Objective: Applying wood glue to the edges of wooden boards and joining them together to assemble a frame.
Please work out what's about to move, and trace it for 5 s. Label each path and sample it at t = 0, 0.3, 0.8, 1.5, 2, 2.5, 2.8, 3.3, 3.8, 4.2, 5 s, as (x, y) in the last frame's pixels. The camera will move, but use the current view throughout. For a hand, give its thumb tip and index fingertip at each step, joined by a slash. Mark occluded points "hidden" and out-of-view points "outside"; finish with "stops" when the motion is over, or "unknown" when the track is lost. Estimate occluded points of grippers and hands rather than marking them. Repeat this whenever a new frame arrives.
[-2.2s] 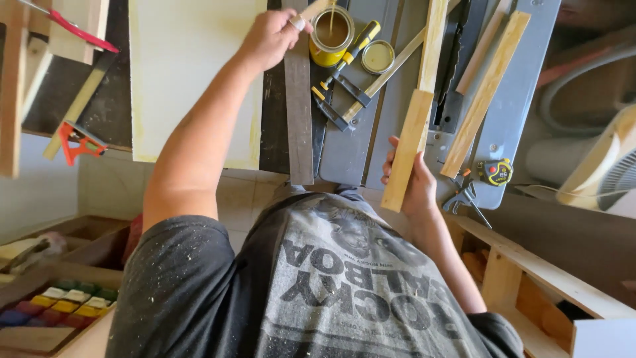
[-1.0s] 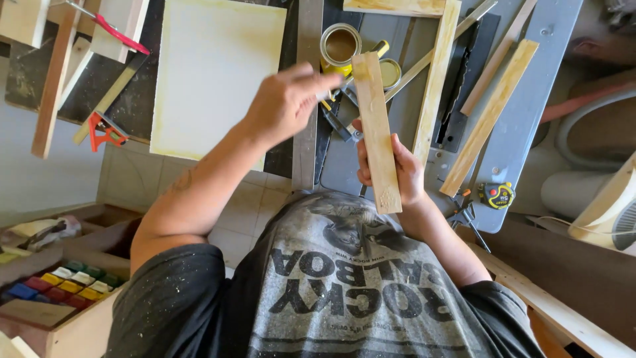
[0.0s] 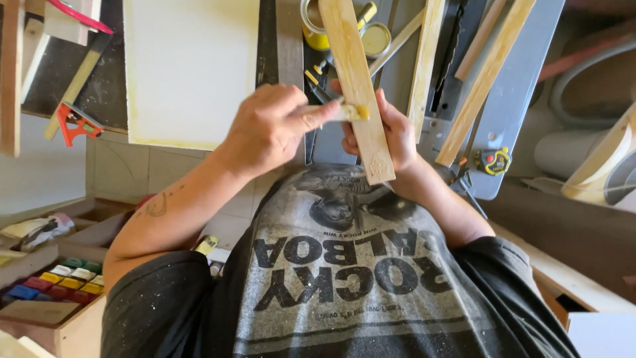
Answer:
short wooden board: (356, 86) (357, 89) (357, 86) (353, 107) (358, 92) (362, 90) (365, 92) (356, 102) (354, 106) (367, 112) (365, 154)
flat glue spreader: (341, 112) (342, 115) (358, 169) (300, 24) (352, 148) (350, 126) (334, 126) (305, 9) (281, 58) (262, 55) (299, 102)
left hand: (319, 123)/(343, 123) (320, 127)/(342, 126) (334, 151)/(357, 156) (273, 37)/(289, 17) (325, 135)/(350, 139) (331, 142)/(358, 145) (337, 170)/(358, 174) (286, 23)/(302, 12) (269, 84)/(279, 77) (253, 78)/(261, 75) (284, 107)/(292, 110)
right hand: (377, 91)/(337, 96) (376, 90)/(343, 108) (377, 88)/(347, 109) (376, 105)/(328, 101) (380, 95)/(346, 115) (380, 87)/(348, 114) (382, 91)/(345, 105) (379, 105)/(331, 101) (375, 105)/(347, 120) (385, 115)/(356, 123) (394, 152)/(401, 147)

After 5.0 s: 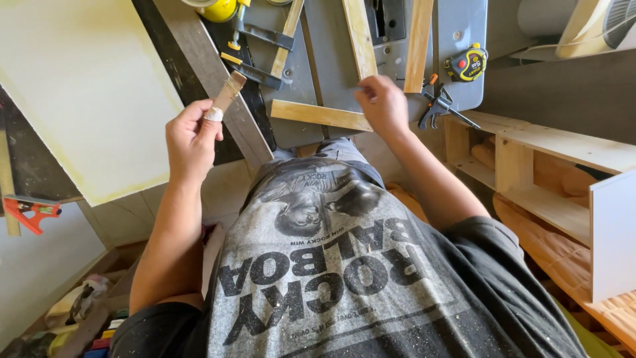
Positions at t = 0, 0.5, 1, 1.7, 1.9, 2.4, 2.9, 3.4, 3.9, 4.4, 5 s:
flat glue spreader: (227, 95) (316, 89) (427, 26) (426, 42) (434, 52) (439, 57) (414, 52) (434, 80) (440, 74) (431, 61) (290, 51)
long wooden board: (420, 15) outside outside outside outside outside outside outside outside outside outside
left hand: (214, 109)/(224, 107) (301, 99)/(309, 94) (402, 40)/(428, 23) (409, 46)/(415, 48) (415, 54)/(420, 53) (414, 64)/(418, 65) (392, 48)/(398, 50) (421, 73)/(437, 72) (424, 81)/(442, 76) (408, 56)/(417, 59) (282, 67)/(290, 63)
right hand: (359, 95)/(364, 86) (405, 94)/(434, 61) (436, 96)/(453, 63) (444, 96)/(466, 64) (444, 98)/(465, 68) (438, 96)/(460, 66) (431, 95)/(454, 68) (427, 97)/(447, 70) (428, 91)/(450, 61) (430, 94)/(453, 61) (399, 94)/(418, 75)

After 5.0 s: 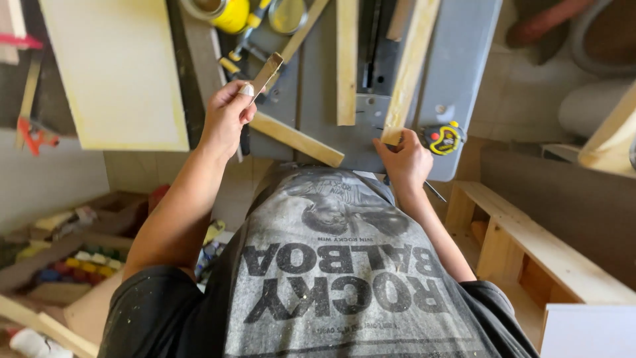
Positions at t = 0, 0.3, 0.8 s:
flat glue spreader: (263, 77) (216, 83) (161, 105)
long wooden board: (413, 57) (418, 49) (399, 25)
left hand: (252, 88)/(261, 87) (212, 103)/(216, 98) (163, 126)/(159, 115)
right hand: (374, 145)/(399, 134) (376, 143)/(405, 131) (281, 44)/outside

